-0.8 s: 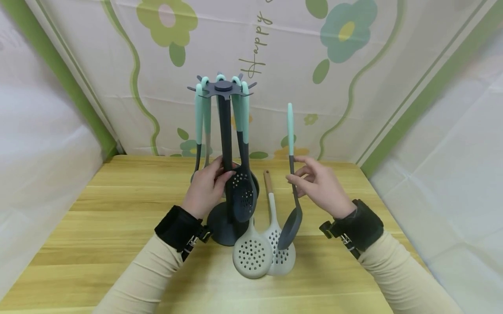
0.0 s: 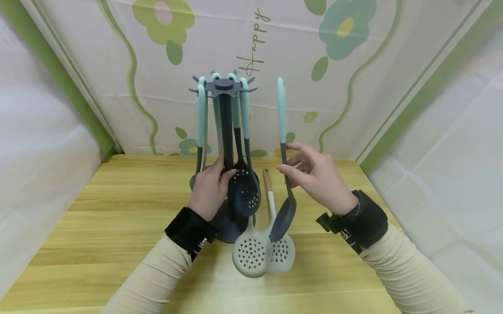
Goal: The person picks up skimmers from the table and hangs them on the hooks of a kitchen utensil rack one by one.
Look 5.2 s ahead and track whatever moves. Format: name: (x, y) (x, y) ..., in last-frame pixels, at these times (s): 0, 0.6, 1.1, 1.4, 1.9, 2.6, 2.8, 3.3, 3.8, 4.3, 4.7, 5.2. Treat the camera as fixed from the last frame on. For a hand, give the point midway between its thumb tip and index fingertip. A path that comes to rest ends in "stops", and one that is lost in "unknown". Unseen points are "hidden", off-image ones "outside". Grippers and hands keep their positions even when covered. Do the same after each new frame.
dark slotted spoon with mint handle: (284, 164) (278, 163) (277, 163) (276, 164) (274, 166) (270, 166) (268, 167) (262, 170) (256, 170) (252, 168) (251, 166) (249, 163)
right hand: (283, 158) (275, 159) (273, 159) (272, 161) (270, 162) (267, 163) (265, 165) (258, 167) (253, 167) (250, 166) (248, 164) (247, 162)

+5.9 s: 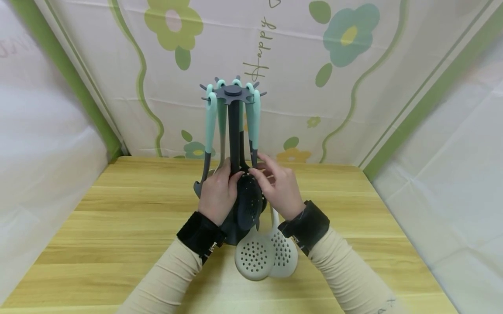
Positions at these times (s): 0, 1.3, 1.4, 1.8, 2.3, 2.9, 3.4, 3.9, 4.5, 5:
right hand: (252, 163) (252, 166) (252, 167) (262, 169) (272, 176) (276, 186) (276, 195) (277, 200) (275, 204) (272, 206)

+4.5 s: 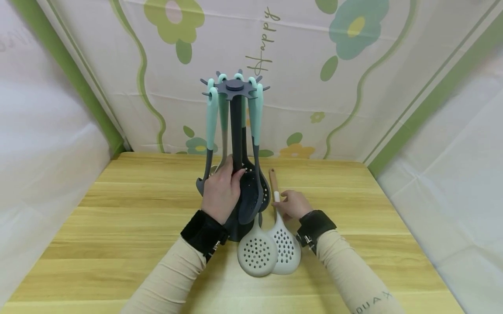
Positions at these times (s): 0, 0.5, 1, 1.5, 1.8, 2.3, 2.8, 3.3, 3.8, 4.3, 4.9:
white skimmer with wooden handle: (279, 220) (279, 220) (279, 219) (279, 220) (279, 220) (280, 219) (283, 216) (287, 209) (290, 204) (293, 198) (296, 193)
right hand: (278, 201) (275, 203) (275, 208) (275, 209) (276, 209) (277, 207) (281, 204) (284, 197) (290, 187) (292, 182) (295, 179)

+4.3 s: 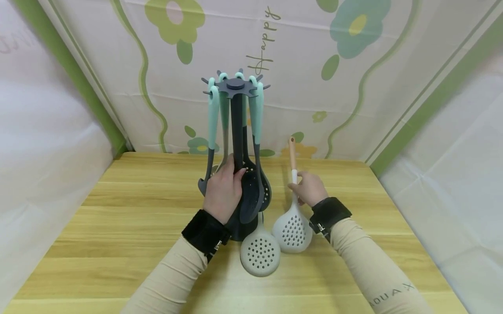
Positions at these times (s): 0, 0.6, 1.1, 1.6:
white skimmer with wooden handle: (295, 197) (297, 192) (299, 188) (299, 185)

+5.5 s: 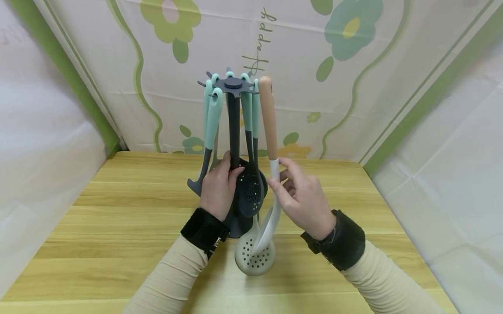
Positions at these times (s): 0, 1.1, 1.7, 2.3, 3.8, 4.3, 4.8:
white skimmer with wooden handle: (275, 172) (266, 172) (260, 168) (260, 167) (260, 163) stops
right hand: (273, 174) (264, 174) (258, 174) (257, 173) (268, 184) (260, 207) (255, 216)

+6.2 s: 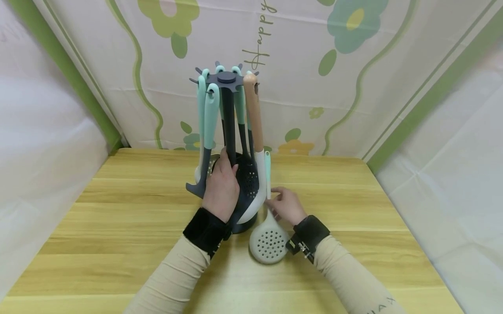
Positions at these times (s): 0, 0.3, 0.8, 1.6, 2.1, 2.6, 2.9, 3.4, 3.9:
gray skimmer with mint handle: (269, 208) (272, 205) (276, 200) (284, 188) (291, 171) (295, 153) (291, 148) (267, 157) (254, 166)
right hand: (268, 197) (270, 195) (275, 194) (285, 188) (291, 175) (294, 162) (290, 162) (269, 173) (259, 182)

